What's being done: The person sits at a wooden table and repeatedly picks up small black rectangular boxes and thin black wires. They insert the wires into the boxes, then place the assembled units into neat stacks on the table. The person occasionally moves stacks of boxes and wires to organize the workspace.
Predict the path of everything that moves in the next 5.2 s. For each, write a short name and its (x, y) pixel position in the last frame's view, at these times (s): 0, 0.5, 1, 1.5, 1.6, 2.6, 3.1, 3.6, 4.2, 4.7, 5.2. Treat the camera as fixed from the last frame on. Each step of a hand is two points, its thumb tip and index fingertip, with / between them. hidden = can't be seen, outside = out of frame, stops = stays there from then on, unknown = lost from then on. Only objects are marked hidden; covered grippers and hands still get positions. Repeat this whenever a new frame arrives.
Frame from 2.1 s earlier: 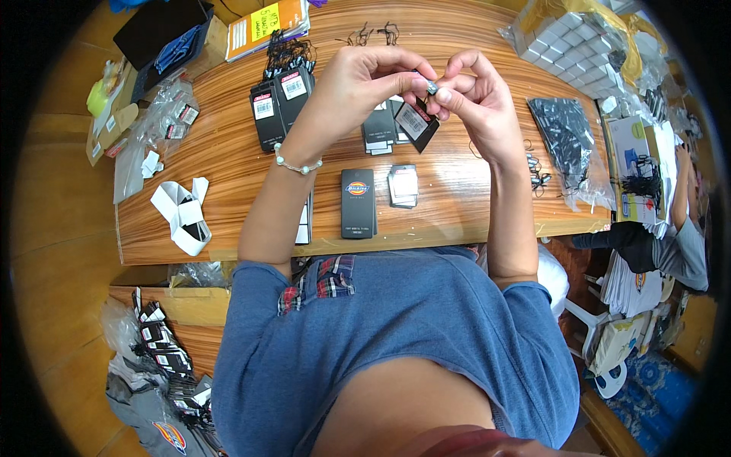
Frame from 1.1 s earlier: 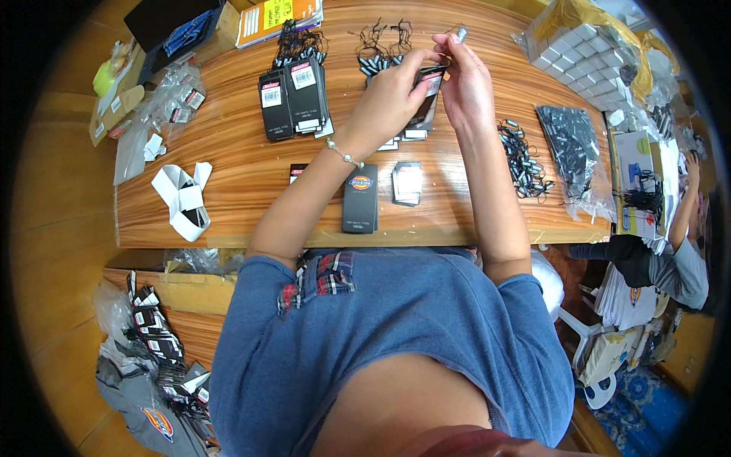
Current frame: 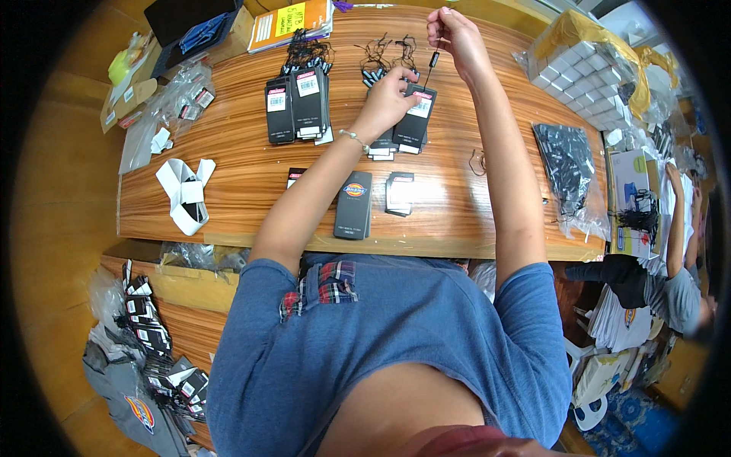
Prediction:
black logo hang tag: (353, 205) (353, 205) (353, 205) (353, 205) (354, 203) (394, 198) (397, 192) (474, 185) (518, 176) (513, 180) (497, 166)
small barcode tag: (400, 192) (400, 192) (400, 192) (400, 192) (401, 190) (395, 187) (394, 181) (476, 180) (520, 174) (516, 180) (500, 165)
left hand: (420, 99)/(417, 86) (406, 110)/(393, 79) (299, 174)/(293, 155) (351, 200)/(348, 167) (350, 198)/(347, 167) (384, 186)/(384, 162) (386, 179)/(390, 157) (467, 170)/(477, 165) (524, 169)/(529, 166) (516, 173)/(522, 176) (500, 159)/(504, 160)
right hand: (444, 10)/(430, 20) (405, 23)/(398, 33) (410, 28)/(415, 38) (408, 178)/(408, 161) (408, 187)/(410, 167) (456, 170)/(461, 157) (501, 183)/(508, 184) (544, 168)/(543, 166) (548, 160)/(554, 145) (546, 167)/(543, 157) (558, 183)/(557, 168)

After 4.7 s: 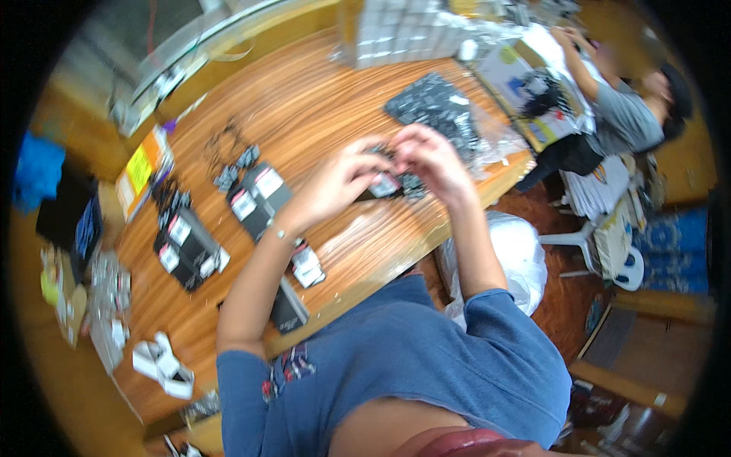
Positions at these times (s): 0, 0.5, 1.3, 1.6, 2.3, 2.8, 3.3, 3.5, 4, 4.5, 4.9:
black logo hang tag: (382, 187) (359, 186) (304, 154) (289, 158) (296, 162) (300, 155) (298, 161) (304, 166) (302, 165) (321, 160) (338, 156)
small barcode tag: (384, 184) (361, 182) (302, 140) (291, 149) (298, 155) (300, 159) (301, 164) (308, 166) hidden hidden hidden
black cord with plastic seal: (401, 148) (406, 153) (349, 132) (318, 137) hidden hidden (349, 151) (342, 157) (326, 171) (344, 153) (358, 128)
left hand: (381, 178)/(389, 174) (360, 175)/(365, 172) (293, 140)/(285, 114) (288, 148)/(274, 120) (297, 154)/(290, 136) (302, 162)/(303, 142) (299, 163)/(300, 145) (301, 164)/(302, 146) (300, 166)/(306, 146) (309, 177)/(317, 166) (238, 237)/(228, 213)
right hand: (404, 148)/(396, 140) (424, 153)/(412, 141) (348, 138)/(352, 141) (321, 143)/(323, 139) (314, 144)/(320, 147) (322, 146)/(325, 149) (318, 142)/(326, 128) (320, 149)/(327, 140) (323, 150)/(319, 148) (394, 81)/(380, 85) (379, 49)/(369, 36)

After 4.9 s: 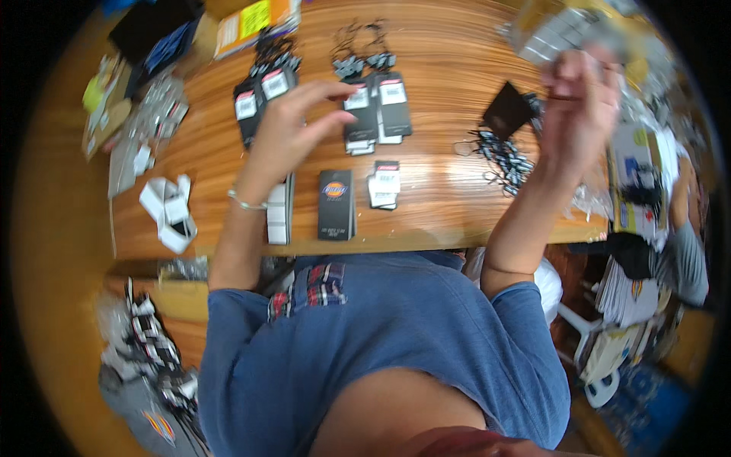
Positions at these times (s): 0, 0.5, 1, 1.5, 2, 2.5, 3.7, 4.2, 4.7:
black logo hang tag: (508, 111) (526, 93) (509, 89) (468, 84) (426, 81) (402, 79) hidden hidden hidden
black cord with plastic seal: (535, 103) (534, 66) (498, 65) hidden hidden hidden hidden hidden hidden
narrow tag with white panels: (278, 213) (278, 213) (278, 209) (267, 148) (378, 43) (346, 37) (398, 6) outside (406, 12)
left hand: (348, 119)/(352, 91) (275, 213)/(270, 168) (274, 214)/(259, 185) (237, 140)/(216, 118) (340, 37)/(334, 2) (321, 31)/(312, 1) outside stops
right hand: (592, 63)/(589, 47) (560, 33)/(567, 19) (505, 23)/(502, 10) (460, 45)/(448, 19) (421, 29)/(419, 9) (392, 14)/outside (398, 4)/outside (392, 7)/outside (405, 0)/outside

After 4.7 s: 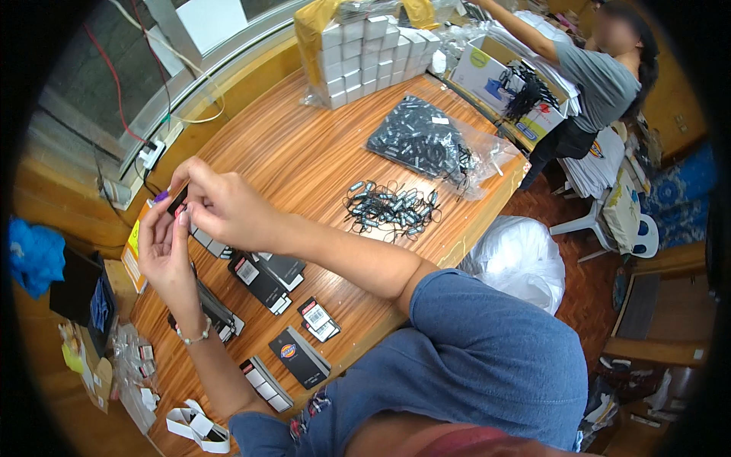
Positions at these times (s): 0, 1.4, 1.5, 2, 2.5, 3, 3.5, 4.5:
black logo hang tag: hidden (210, 260) (210, 267) (205, 269) (230, 232) (203, 253) (187, 257) (214, 288)
black cord with plastic seal: hidden hidden hidden (227, 212) (224, 166) (217, 178) (204, 215) (198, 221)
narrow tag with white panels: (196, 226) (198, 218) (199, 219) (157, 214) (200, 226) (244, 237) (221, 229) (241, 261)
left hand: (180, 213)/(166, 196) (190, 201)/(181, 189) (188, 201)/(181, 188) (189, 208)/(184, 190) (202, 219)/(202, 207) (219, 208)/(213, 197) (218, 209)/(200, 205) (196, 227)/(192, 215)
right hand: (194, 203)/(184, 179) (203, 183)/(193, 163) (203, 185)/(193, 165) (196, 177)/(189, 170) (245, 103)/(241, 108) (225, 124)/(219, 130) (227, 121)/(215, 125) (201, 218)/(199, 201)

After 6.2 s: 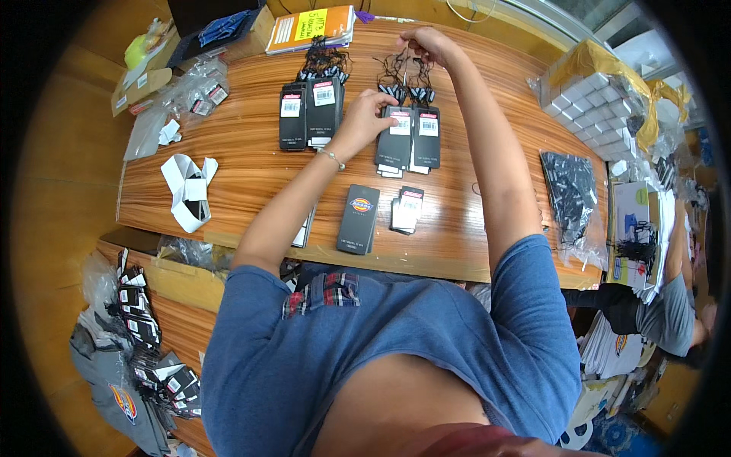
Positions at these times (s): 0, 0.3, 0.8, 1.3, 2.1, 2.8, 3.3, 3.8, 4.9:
left hand: (395, 124)/(395, 105) (392, 118)/(387, 89) (307, 72)/(307, 44) (274, 92)/(287, 79) (471, 366)/(506, 363) (368, 196)/(379, 195) (344, 187)/(354, 187) (340, 189)/(351, 188) (284, 162)/(293, 157)
right hand: (401, 35)/(398, 45) (405, 47)/(412, 52) (312, 437)/(275, 426) outside (401, 70)/(402, 68) (402, 54)/(407, 55) (402, 69)/(394, 71) (408, 69)/(391, 68) (421, 250)/(394, 225)

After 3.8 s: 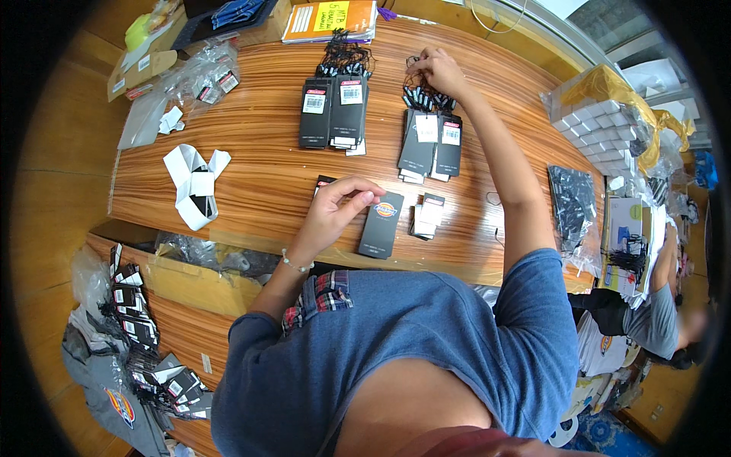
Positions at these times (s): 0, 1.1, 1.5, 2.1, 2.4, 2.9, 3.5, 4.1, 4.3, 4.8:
black logo hang tag: (382, 224) (382, 224) (382, 224) (382, 224) (381, 223) (382, 219) (404, 230) (417, 217) (414, 219) (441, 216)
small barcode tag: (432, 209) (432, 209) (432, 209) (432, 209) (431, 209) (431, 207) (418, 222) (420, 208) (417, 209) (447, 208)
left hand: (370, 194)/(380, 193) (311, 162)/(321, 158) (339, 182)/(347, 176) (382, 200)/(386, 175) (381, 221)/(386, 183) (380, 217)/(381, 184) (402, 217)/(403, 188) (410, 206)/(410, 180) (407, 208)/(406, 182) (439, 205)/(438, 180)
right hand: (428, 71)/(411, 69) (504, 281)/(483, 259) (476, 438)/outside (470, 226)/(466, 222) (437, 214)/(446, 192) (437, 209)/(441, 191) (422, 224)/(430, 206) (521, 243)/(522, 236) (504, 241)/(509, 236) (530, 220)/(531, 219)

